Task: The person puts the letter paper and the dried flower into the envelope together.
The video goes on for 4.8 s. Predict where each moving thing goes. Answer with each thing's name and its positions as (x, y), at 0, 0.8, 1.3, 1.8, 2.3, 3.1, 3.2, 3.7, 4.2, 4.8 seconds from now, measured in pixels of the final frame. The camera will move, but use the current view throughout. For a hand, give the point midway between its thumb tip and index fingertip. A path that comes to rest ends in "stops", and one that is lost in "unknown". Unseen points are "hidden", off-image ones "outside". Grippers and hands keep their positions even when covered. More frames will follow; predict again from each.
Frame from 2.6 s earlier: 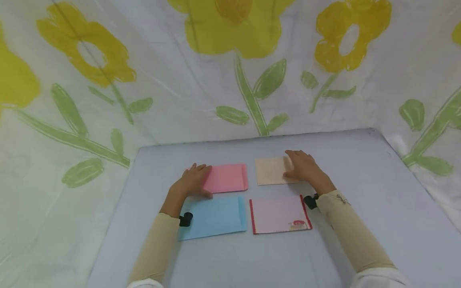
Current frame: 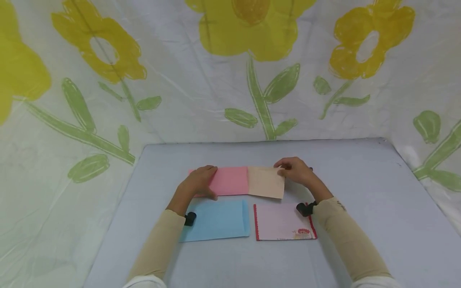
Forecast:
beige letter paper: (266, 182) (265, 180) (265, 180) (263, 179) (262, 180) (261, 180) (261, 180) (259, 180) stops
right hand: (274, 170) (272, 166) (272, 163) (272, 164) (272, 164) (269, 164) (268, 164) (265, 165) (264, 165) (260, 166)

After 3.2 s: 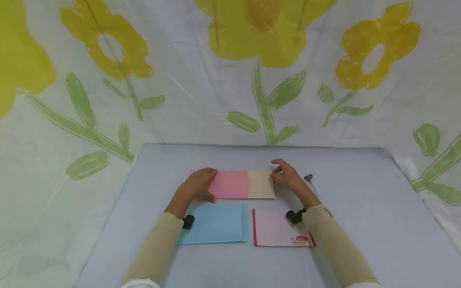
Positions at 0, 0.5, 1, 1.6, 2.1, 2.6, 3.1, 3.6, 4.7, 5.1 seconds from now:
beige letter paper: (261, 184) (259, 184) (258, 184) (256, 184) (255, 184) (254, 184) (253, 184) stops
right hand: (269, 169) (266, 170) (265, 170) (261, 170) (258, 171) (256, 171) (254, 172) (252, 172) (247, 173) (246, 172)

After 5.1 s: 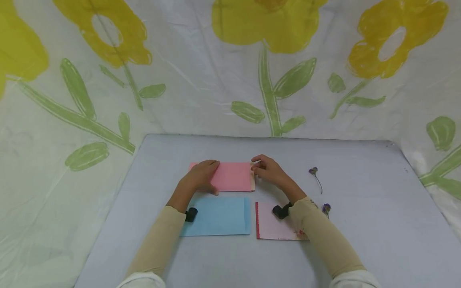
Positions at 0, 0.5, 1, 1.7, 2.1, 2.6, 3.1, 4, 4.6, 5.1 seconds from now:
short-stemmed dried flower: (316, 175) (316, 175) (316, 175) (316, 175) (316, 175) (319, 183) (305, 178) (294, 182) (285, 181) (280, 177)
right hand: (250, 165) (249, 166) (247, 166) (289, 161) (307, 168) (308, 168) (302, 169) (291, 172) (288, 171) (284, 171)

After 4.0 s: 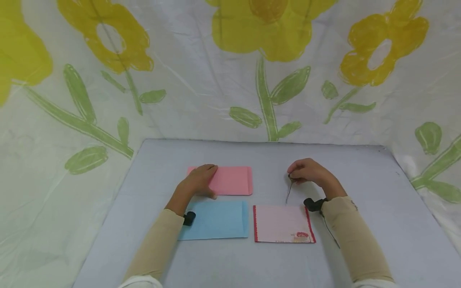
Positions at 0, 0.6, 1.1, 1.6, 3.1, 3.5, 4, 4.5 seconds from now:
short-stemmed dried flower: (291, 183) (282, 183) (277, 179) (273, 180) (261, 178) (257, 178) (256, 179) (253, 179)
right hand: (287, 175) (284, 174) (281, 174) (276, 175) (265, 173) (260, 173) (257, 174) (253, 174)

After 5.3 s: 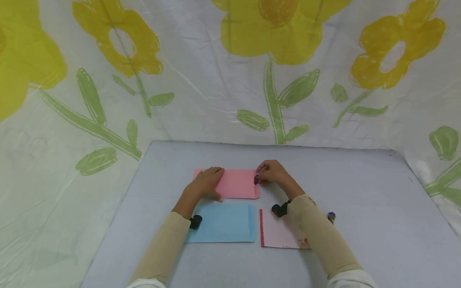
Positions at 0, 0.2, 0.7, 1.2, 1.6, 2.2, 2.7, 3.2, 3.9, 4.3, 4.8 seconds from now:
pale pink letter paper with red edges: (284, 229) (284, 229) (284, 229) (284, 229) (284, 229) (284, 229) (284, 229) (284, 229) (292, 224) (281, 227) (279, 234)
right hand: (255, 175) (254, 175) (254, 175) (252, 171) (251, 167) (265, 186) (289, 216) (296, 224) (309, 217) (296, 218) (289, 221)

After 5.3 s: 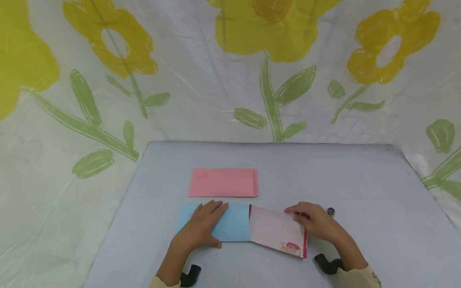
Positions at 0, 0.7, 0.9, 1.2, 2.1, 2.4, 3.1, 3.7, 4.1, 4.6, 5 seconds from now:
pale pink letter paper with red edges: (278, 230) (278, 229) (278, 227) (277, 228) (277, 221) (276, 220) (274, 222) (271, 222) stops
right hand: (287, 216) (287, 213) (287, 209) (292, 213) (299, 208) (298, 209) (295, 214) (288, 216) (284, 217) (283, 218) (280, 219)

